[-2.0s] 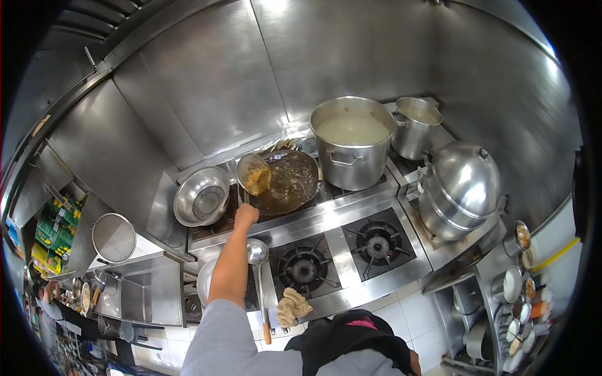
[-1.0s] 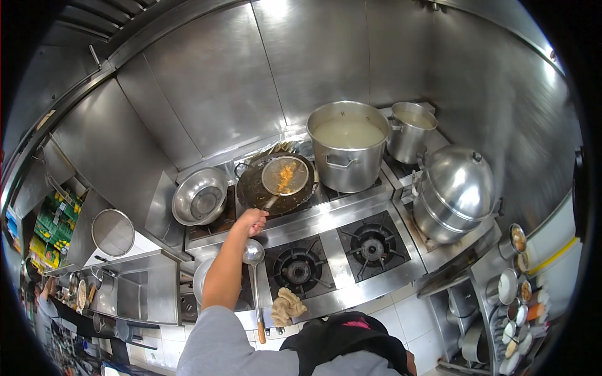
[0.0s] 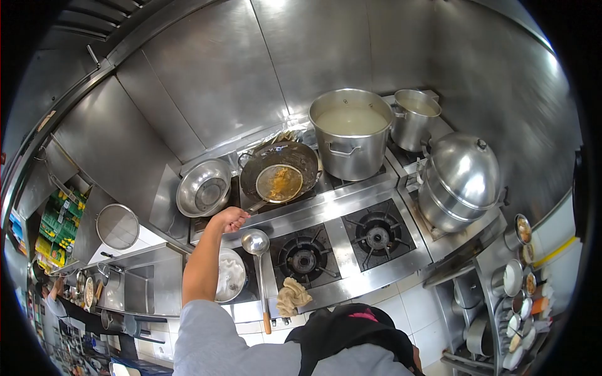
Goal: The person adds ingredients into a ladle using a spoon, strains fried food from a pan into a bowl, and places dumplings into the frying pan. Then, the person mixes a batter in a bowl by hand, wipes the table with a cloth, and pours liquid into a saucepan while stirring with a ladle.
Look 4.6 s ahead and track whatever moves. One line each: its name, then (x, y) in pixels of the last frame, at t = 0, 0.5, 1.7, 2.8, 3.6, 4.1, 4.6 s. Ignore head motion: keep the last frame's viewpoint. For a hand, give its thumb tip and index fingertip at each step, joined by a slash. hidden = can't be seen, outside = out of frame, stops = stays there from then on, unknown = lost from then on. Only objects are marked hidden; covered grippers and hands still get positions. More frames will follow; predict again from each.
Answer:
mesh skimmer with flat metal handle: (279, 183) (267, 162) (289, 168) (270, 176) (288, 174) (242, 167) (276, 175)
left hand: (247, 215)/(247, 217) (247, 198)/(244, 201) (278, 202)/(276, 205) (256, 209)/(257, 213) (266, 210)/(268, 212) (233, 205)/(228, 202) (266, 208)/(267, 212)

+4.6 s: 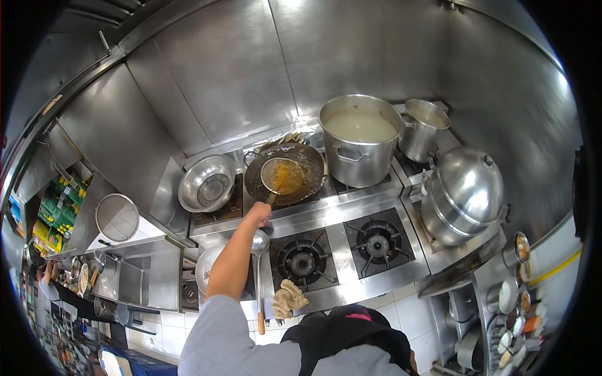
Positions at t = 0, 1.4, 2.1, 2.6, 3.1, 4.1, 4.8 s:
mesh skimmer with flat metal handle: (281, 176) (272, 162) (267, 133) hidden hidden outside outside
left hand: (269, 209)/(270, 213) (281, 202)/(283, 204) (265, 189)/(268, 191) unknown
right hand: (402, 346)/(400, 346) (406, 339)/(403, 339) (388, 363)/(385, 362) unknown

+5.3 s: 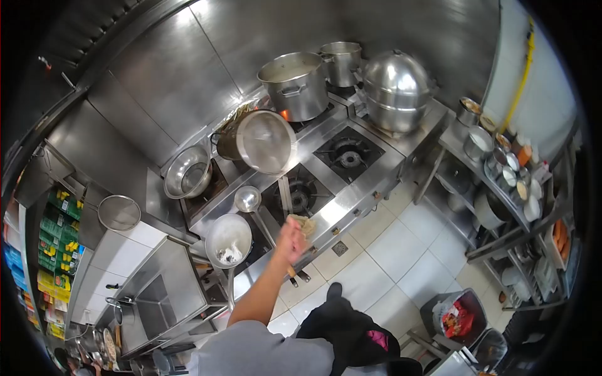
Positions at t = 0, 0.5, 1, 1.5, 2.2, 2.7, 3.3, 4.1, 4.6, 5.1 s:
mesh skimmer with flat metal handle: (266, 142) (190, 166) hidden hidden (186, 177) stops
small steel bowl: outside outside outside outside (346, 371) (189, 247) (199, 234) (218, 251) outside outside
left hand: (290, 220)/(297, 228) (213, 158)/(215, 157) (313, 235)/(316, 239) (344, 335)/(339, 338) (319, 374)/(335, 359) (196, 244)/(194, 232) (207, 232)/(214, 225) (218, 229)/(219, 216) outside outside
right hand: (415, 364)/(419, 366) (416, 358)/(419, 362) outside outside outside (295, 350)/(297, 350) outside outside outside outside

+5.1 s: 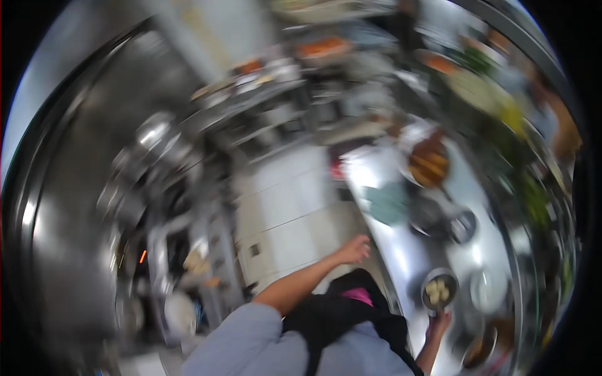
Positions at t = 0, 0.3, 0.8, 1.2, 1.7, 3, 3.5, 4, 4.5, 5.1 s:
mesh skimmer with flat metal handle: (128, 315) (128, 315) (128, 315) (128, 315) (128, 312) (123, 247) (128, 252) stops
small steel bowl: (438, 290) (375, 249) (294, 202) (251, 188) (184, 186) (116, 219) (152, 198) (168, 219) (231, 255) (416, 211)
left hand: (364, 248)/(366, 238) (279, 254)/(282, 250) (138, 258)/(139, 256) (112, 278)/(117, 275) (121, 286)/(120, 285) (125, 235)/(125, 234) (124, 234)/(128, 231) (170, 225)/(173, 231) (248, 250)/(251, 245) (401, 203)/(400, 204)
right hand: (439, 305)/(443, 298) (389, 262)/(386, 255) (294, 211)/(300, 207) (251, 191)/(252, 188) (185, 181)/(185, 181) (123, 220)/(125, 218) (157, 193)/(157, 195) (171, 207)/(172, 206) (216, 226)/(221, 230) (249, 227)/(251, 227)

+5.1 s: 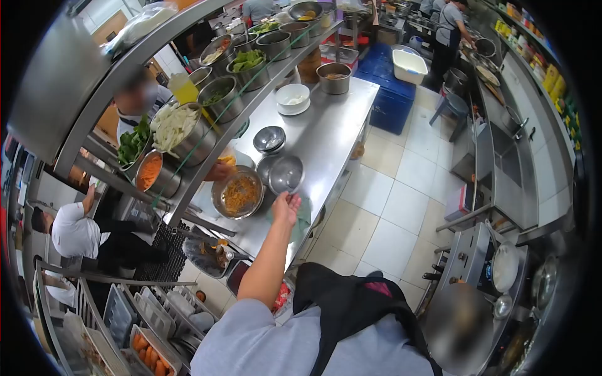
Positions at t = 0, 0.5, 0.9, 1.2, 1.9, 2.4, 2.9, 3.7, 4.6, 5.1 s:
small steel bowl: (286, 175) (275, 169) (275, 169) (275, 169) (275, 169) (275, 169) (275, 169) (275, 169) (272, 171) (264, 135)
steel container of white batter: outside outside outside outside outside outside (393, 233) (312, 164) (313, 157) (312, 156)
metal spoon: hidden hidden hidden outside outside outside (382, 232) hidden (309, 150) (309, 150)
left hand: (287, 191)/(288, 193) (306, 173)/(311, 174) (410, 207)/(409, 208) (414, 258)/(413, 256) (382, 364)/(380, 361) (385, 364)/(388, 365) (371, 247)/(376, 238) (307, 168)/(306, 168) (285, 175)/(282, 177) (273, 136)/(271, 139)
right hand: (401, 307)/(397, 308) (411, 300)/(408, 302) (414, 336)/(412, 335) outside outside outside (378, 258)/(394, 260) (324, 178)/(332, 169) (326, 170)/(334, 160) (326, 170)/(333, 159)

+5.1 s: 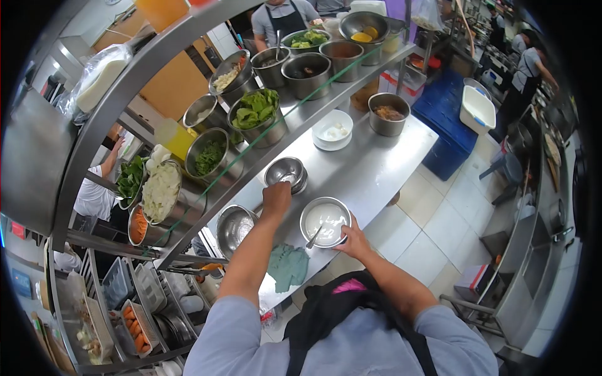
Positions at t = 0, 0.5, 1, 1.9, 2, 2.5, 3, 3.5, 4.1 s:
metal spoon: (314, 237) (329, 218) (326, 218) (319, 219) (319, 220) (321, 218) (323, 217) (324, 215) (312, 211)
left hand: (287, 188)/(285, 190) (323, 232)/(319, 227) (324, 207)/(318, 203) (305, 230)/(302, 227) (306, 230)/(302, 227) (308, 214)/(307, 212) (304, 222)/(305, 220) (309, 222)/(307, 221) (298, 218)/(297, 216)

